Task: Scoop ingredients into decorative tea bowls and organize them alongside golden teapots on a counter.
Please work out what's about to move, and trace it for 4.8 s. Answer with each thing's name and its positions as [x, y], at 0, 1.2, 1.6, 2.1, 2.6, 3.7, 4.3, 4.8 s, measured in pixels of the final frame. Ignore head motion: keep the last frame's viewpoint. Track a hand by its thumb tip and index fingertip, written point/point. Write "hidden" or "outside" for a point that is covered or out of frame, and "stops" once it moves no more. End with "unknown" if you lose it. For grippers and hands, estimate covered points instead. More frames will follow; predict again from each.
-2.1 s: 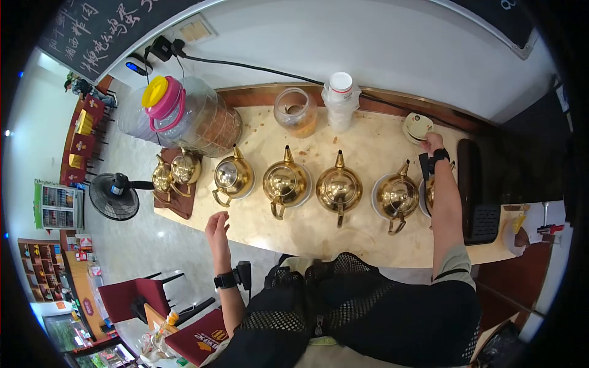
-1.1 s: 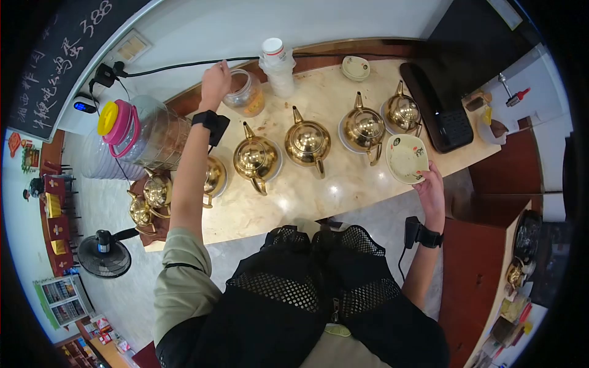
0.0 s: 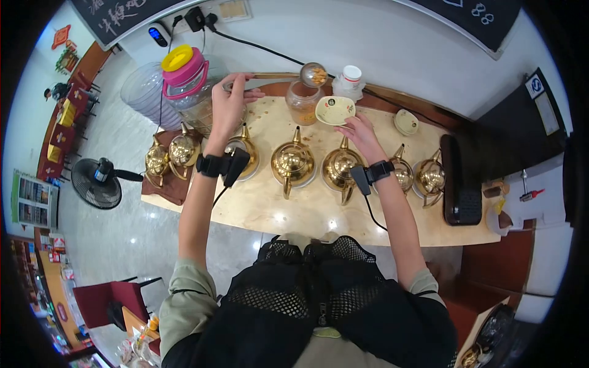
cream patterned tea bowl: [335, 110] [373, 123] [427, 225] [407, 231] [404, 223] [405, 218] stops
long metal ladle: [276, 77] [295, 93] [309, 94] [317, 93] [318, 95] [315, 93] [321, 86] [332, 85]
left hand: [241, 75]/[253, 79] [270, 110]/[274, 106] [301, 90]/[302, 89] [316, 88]/[310, 88] [319, 96]/[315, 93] [318, 94]/[314, 93] [319, 92]/[317, 92] [330, 90]/[326, 91]
right hand: [348, 119]/[347, 111] [385, 141]/[385, 131] [434, 236]/[430, 230] [415, 238]/[412, 234] [413, 226]/[411, 223] [437, 213]/[443, 209] [414, 122]/[412, 127] [409, 131]/[410, 132]

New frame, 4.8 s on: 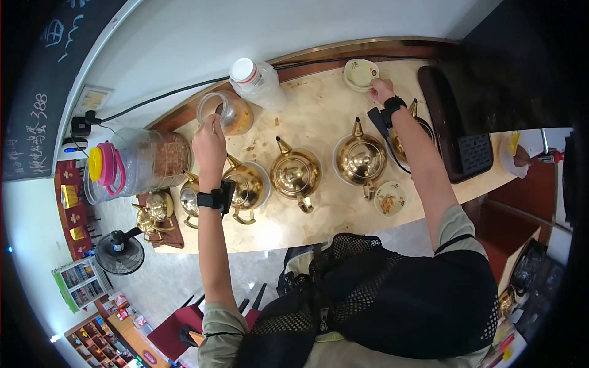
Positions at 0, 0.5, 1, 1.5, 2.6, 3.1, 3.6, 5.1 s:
cream patterned tea bowl: [361, 74] [362, 75] [362, 73] [362, 73] [291, 176] [233, 143] [209, 140] [345, 237]
long metal ladle: [219, 109] [220, 112] [214, 112] [214, 115] [171, 139] [145, 177] [157, 236] [192, 140]
left hand: [218, 119]/[218, 119] [222, 120]/[220, 118] [222, 122]/[219, 122] [221, 122]/[219, 121] [146, 137]/[153, 135] [123, 185]/[130, 184] [164, 251]/[163, 249] [186, 141]/[192, 136]
right hand: [370, 83]/[371, 84] [379, 84]/[379, 85] [371, 85]/[373, 88] [373, 75]/[372, 78] [307, 198]/[315, 183] [241, 156]/[250, 140] [218, 155]/[222, 136] [357, 249]/[358, 238]

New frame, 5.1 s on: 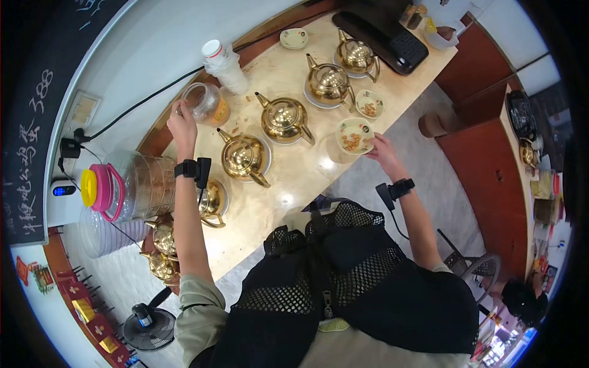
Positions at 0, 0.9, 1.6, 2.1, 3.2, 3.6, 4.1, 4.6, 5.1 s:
cream patterned tea bowl: [354, 136] [333, 137] stops
cream patterned tea bowl: [294, 39] [294, 39] [294, 39] [294, 39] [284, 25] [284, 38] [255, 72] [212, 96] [192, 102]
long metal ladle: [187, 103] [188, 100] hidden hidden [186, 99] [183, 108] [167, 115] [139, 151] [166, 162]
left hand: [182, 103]/[186, 102] [186, 93]/[185, 100] [194, 91]/[194, 98] [204, 80]/[202, 86] [170, 93]/[180, 100] [165, 107]/[173, 110] [144, 122]/[156, 121] [127, 163]/[139, 158] [192, 202]/[185, 192]
right hand: [371, 139]/[366, 134] [344, 141]/[346, 136] [346, 41]/[342, 42] [303, 36]/[304, 39] [300, 23]/[296, 25] [303, 35]/[297, 38] [276, 70]/[274, 71] [226, 96]/[226, 91] [209, 101]/[204, 95]

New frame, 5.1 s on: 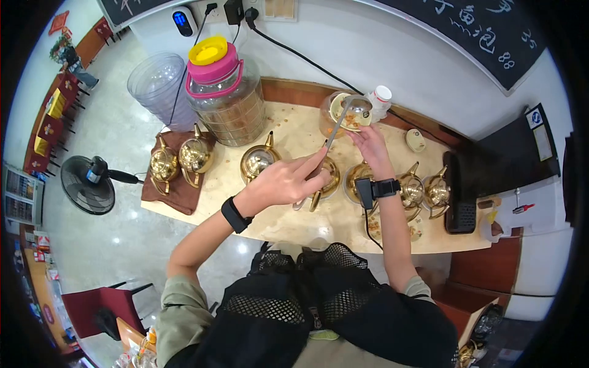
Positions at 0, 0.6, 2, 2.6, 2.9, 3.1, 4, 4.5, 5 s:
cream patterned tea bowl: [351, 112] [381, 165] [339, 218] stops
long metal ladle: [332, 136] [349, 109] [352, 115] hidden hidden hidden hidden [336, 101] [336, 98]
left hand: [311, 178]/[321, 169] [337, 124]/[340, 118] [355, 117]/[351, 114] [365, 116]/[363, 114] [371, 112]/[363, 110] [371, 110]/[367, 108] [368, 107]/[363, 106] [335, 80]/[331, 92] [326, 77]/[329, 92]
right hand: [362, 127]/[360, 119] [393, 180]/[392, 170] [348, 228]/[350, 222] [411, 232]/[411, 227] [451, 173]/[446, 170] [438, 148]/[433, 148] [415, 149]/[415, 152] [426, 143]/[424, 145] [421, 147]/[418, 148]

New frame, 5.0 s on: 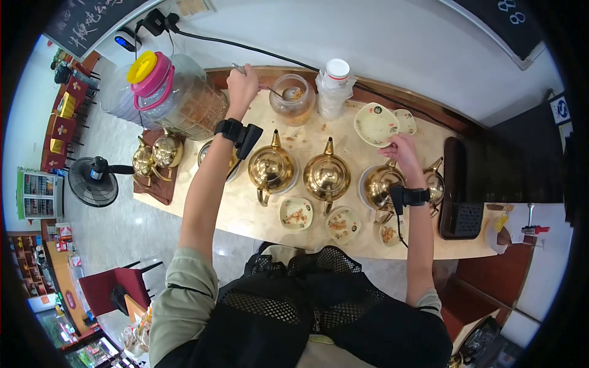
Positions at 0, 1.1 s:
cream patterned tea bowl: [376, 124] [298, 114]
long metal ladle: [266, 86] [245, 160]
left hand: [249, 66]/[257, 80] [238, 198]/[235, 193]
right hand: [390, 136]/[388, 138] [314, 126]/[305, 125]

